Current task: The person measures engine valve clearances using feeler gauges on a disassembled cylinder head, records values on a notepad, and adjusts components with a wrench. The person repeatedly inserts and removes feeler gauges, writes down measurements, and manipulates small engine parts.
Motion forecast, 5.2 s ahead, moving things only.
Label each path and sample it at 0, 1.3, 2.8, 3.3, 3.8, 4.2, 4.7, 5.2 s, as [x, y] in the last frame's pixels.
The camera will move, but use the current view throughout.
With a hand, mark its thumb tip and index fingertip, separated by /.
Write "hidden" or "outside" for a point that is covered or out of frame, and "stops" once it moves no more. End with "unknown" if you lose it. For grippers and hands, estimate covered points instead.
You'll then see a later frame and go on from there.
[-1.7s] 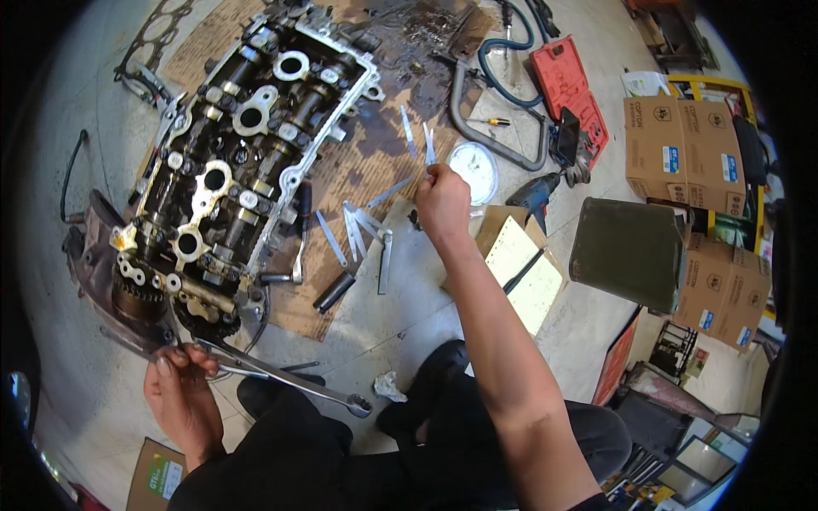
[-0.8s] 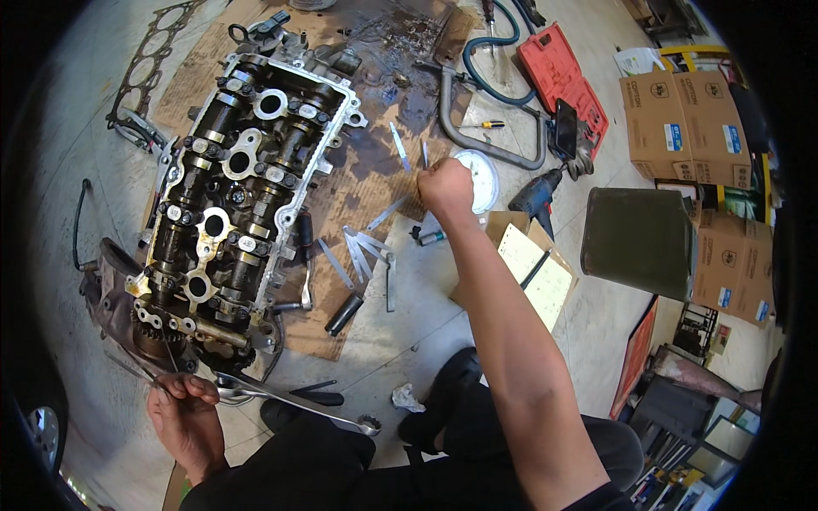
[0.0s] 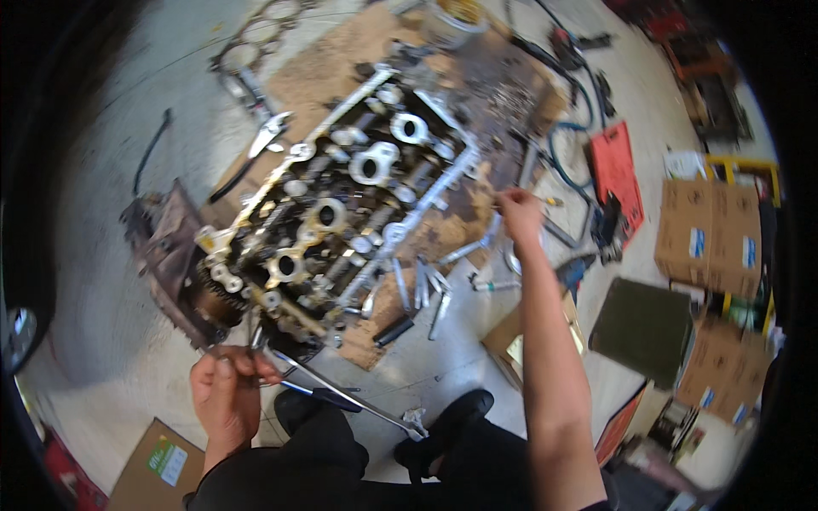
bunch of feeler gauge blades: [248, 342] [231, 337] [239, 331] [241, 329] [243, 329] [242, 328] [246, 330] [202, 311]
single feeler gauge blade: [495, 204] [344, 200] hidden hidden hidden hidden hidden hidden
left hand: [216, 359]/[245, 373] [221, 358]/[254, 357] [229, 349]/[256, 352] [232, 352]/[259, 354] [235, 349]/[262, 352] [232, 350]/[259, 352] [237, 349]/[265, 353] [187, 336]/[216, 338]
right hand: [496, 192]/[498, 194] [357, 182]/[359, 186] [325, 238]/[335, 237] [305, 220]/[315, 220] [312, 221]/[323, 222] [327, 236]/[337, 237] [322, 230]/[330, 229] [536, 224]/[516, 196]

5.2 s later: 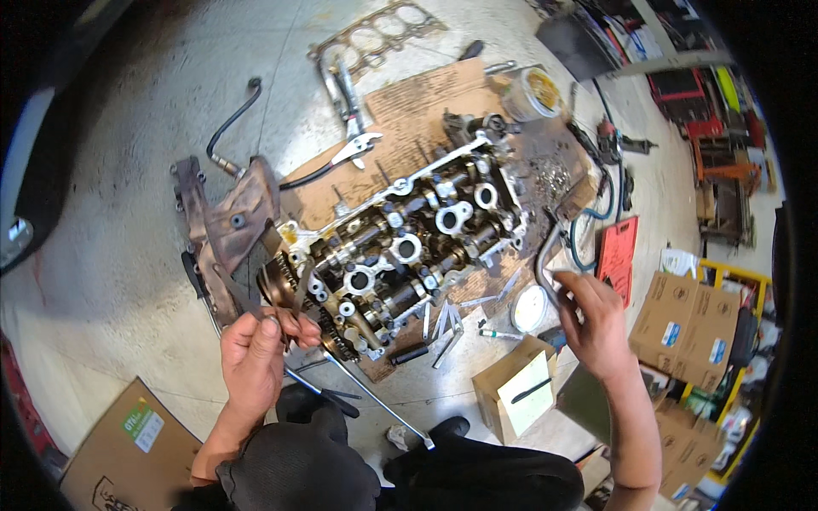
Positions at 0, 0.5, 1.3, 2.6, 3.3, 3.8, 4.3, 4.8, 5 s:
bunch of feeler gauge blades: [286, 301] [342, 326] [441, 469] [368, 399] [385, 407] [382, 412] [395, 408] stops
black pen: [530, 391] [530, 391] [554, 411] [528, 438] [521, 422] stops
left hand: [266, 322]/[292, 330] [331, 337]/[334, 348] [440, 485]/[429, 475] [372, 421]/[348, 427] [388, 428]/[367, 432] [378, 439]/[361, 441] [392, 432]/[381, 436] stops
right hand: [567, 302]/[563, 280] [549, 414]/[554, 409] [540, 410]/[553, 408] [521, 420]/[527, 421] [514, 402]/[521, 403] stops

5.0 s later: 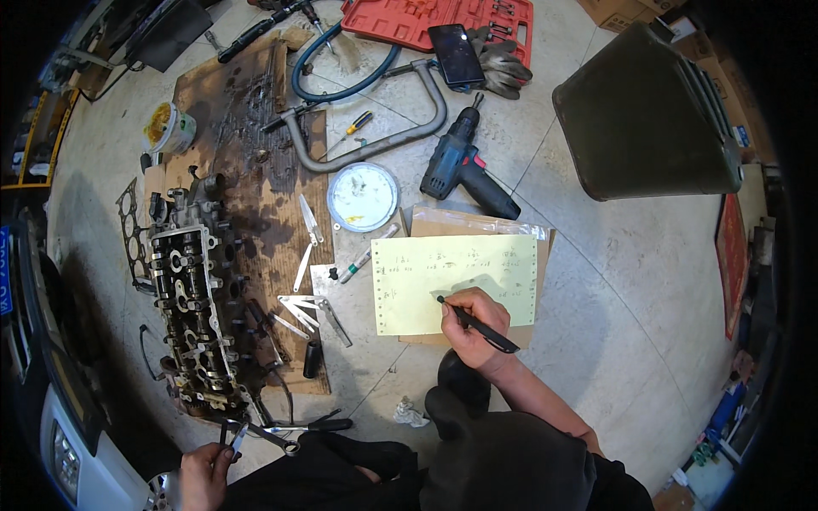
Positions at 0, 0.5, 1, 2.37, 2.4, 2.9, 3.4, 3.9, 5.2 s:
bunch of feeler gauge blades: [231, 437] [230, 437] [230, 437] [235, 435] [234, 435] [234, 434] [234, 434] [170, 453] [205, 415]
black pen: [478, 324] [478, 322] [483, 324] [493, 323] [494, 323] [497, 324] [500, 321] [473, 303] [290, 410]
left hand: [229, 456]/[232, 461] [229, 455]/[233, 460] [228, 454]/[232, 459] [230, 452]/[234, 456] [230, 452]/[234, 456] [230, 453]/[235, 458] [230, 453]/[235, 457] [161, 462]/[175, 469] [207, 424]/[218, 417]
right hand: [446, 310]/[452, 305] [447, 307]/[455, 302] [450, 307]/[457, 304] [460, 307]/[468, 303] [460, 307]/[468, 303] [463, 305]/[472, 303] [468, 304]/[477, 301] [481, 280]/[484, 262] [192, 339]/[194, 339]

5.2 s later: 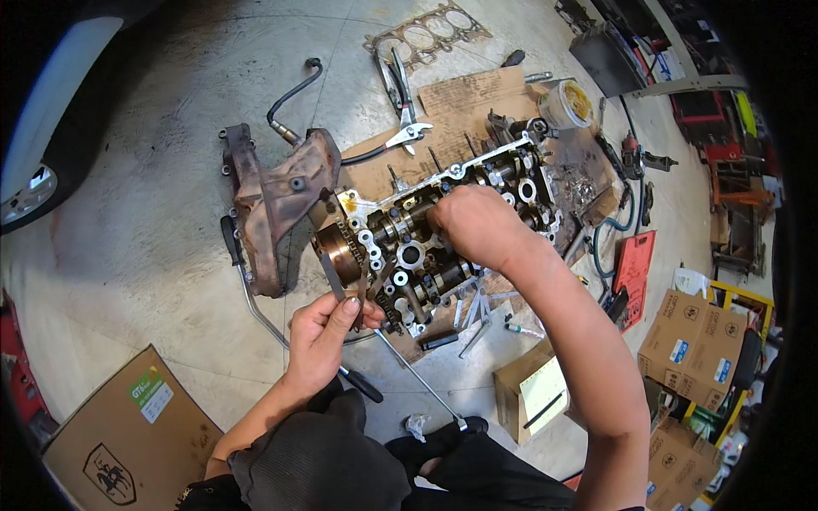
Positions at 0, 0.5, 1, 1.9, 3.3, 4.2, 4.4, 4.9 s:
bunch of feeler gauge blades: [353, 286] [348, 287] [356, 289] [357, 290] [329, 272] [334, 267] [334, 272] [343, 271]
single feeler gauge blade: [431, 220] [487, 215] [474, 231] [500, 175] hidden hidden hidden hidden
long silver wrench: [419, 378] [419, 378] [419, 378] [419, 378] [419, 378] [385, 362] [387, 362] [381, 346]
left hand: [352, 303]/[370, 310] [346, 302]/[361, 316] [352, 304]/[366, 319] [352, 304]/[365, 319] [326, 291]/[344, 297] [326, 289]/[344, 292] [327, 291]/[346, 294] [332, 296]/[350, 302]
right hand: [452, 227]/[446, 225] [500, 197]/[496, 192] [485, 216]/[480, 215] [511, 176]/[510, 174] [428, 337]/[441, 324] [390, 385]/[399, 384] [386, 378]/[396, 377] [376, 351]/[386, 350]

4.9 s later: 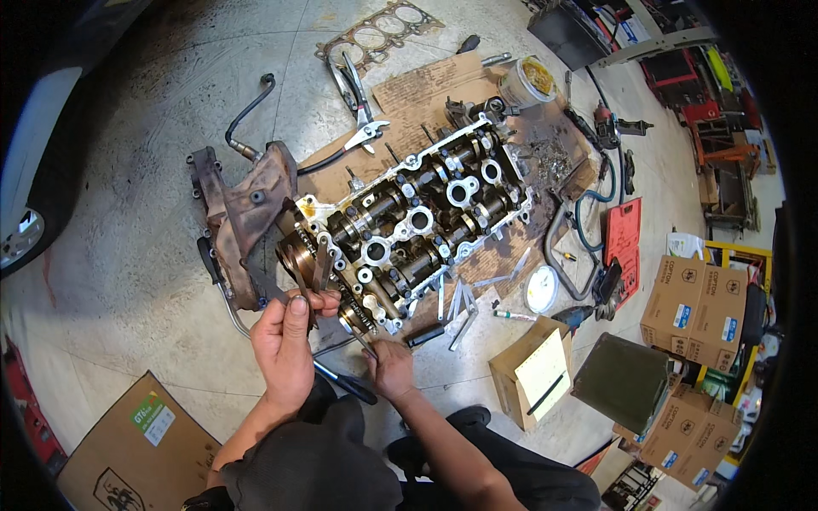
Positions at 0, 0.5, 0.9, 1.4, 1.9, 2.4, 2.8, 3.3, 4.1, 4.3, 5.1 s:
bunch of feeler gauge blades: [304, 275] [299, 278] [300, 275] [300, 276] [318, 288] [301, 292] [298, 289] [297, 288] [300, 291] [281, 289] [296, 285]
single feeler gauge blade: hidden hidden hidden hidden [344, 271] [404, 223] [400, 241] [391, 254] [370, 225] [345, 232] hidden
long silver wrench: [368, 347] [383, 366] [378, 375] [369, 372] [380, 382] stops
left hand: [295, 301]/[315, 304] [295, 298]/[317, 301] [293, 293]/[314, 295] [295, 294]/[315, 297] [317, 302]/[338, 304] [298, 299]/[317, 308] [293, 300]/[312, 310] [291, 301]/[311, 307] [296, 305]/[315, 313] [281, 304]/[304, 309] [296, 298]/[315, 306]
right hand: [365, 353]/[374, 350] [389, 388]/[402, 392] [386, 404]/[401, 409] [378, 407]/[392, 402] [356, 292]/[359, 298] [405, 224]/[409, 231] [412, 240]/[407, 235] [403, 250]/[396, 247] [386, 206]/[367, 217] [368, 215]/[346, 226] [319, 263]/[325, 277]

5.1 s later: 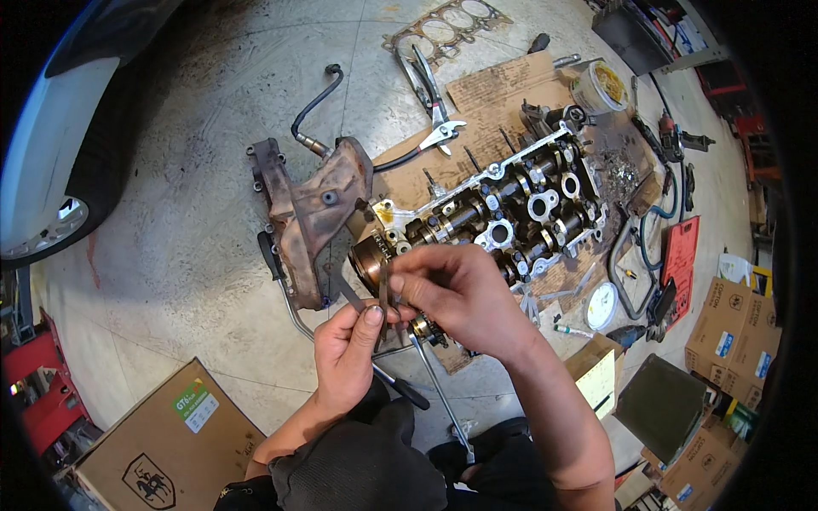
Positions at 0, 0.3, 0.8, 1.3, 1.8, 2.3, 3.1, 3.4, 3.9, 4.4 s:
bunch of feeler gauge blades: [372, 295] [380, 309] [377, 298] [379, 295] [379, 296] [378, 297] [358, 307] [353, 308] [354, 306] [367, 299]
single feeler gauge blade: hidden [416, 294] [485, 257] [478, 258] [473, 259] [481, 214] [447, 261] [431, 269] [432, 262] [461, 261]
left hand: [372, 310]/[390, 318] [384, 322]/[404, 326] [364, 309]/[384, 319] [365, 307]/[384, 319] [365, 309]/[383, 321] [364, 310]/[387, 321] [345, 321]/[371, 327] [342, 322]/[366, 329] [343, 320]/[368, 328] [351, 311]/[374, 323]
right hand: [401, 277]/[406, 291] [413, 289]/[409, 299] [495, 248]/[488, 244] [488, 250]/[479, 249] [481, 249]/[473, 247] [529, 184]/[509, 181] [496, 219]/[462, 218] [473, 232]/[444, 230] [472, 225]/[448, 225] [469, 245]/[460, 243]

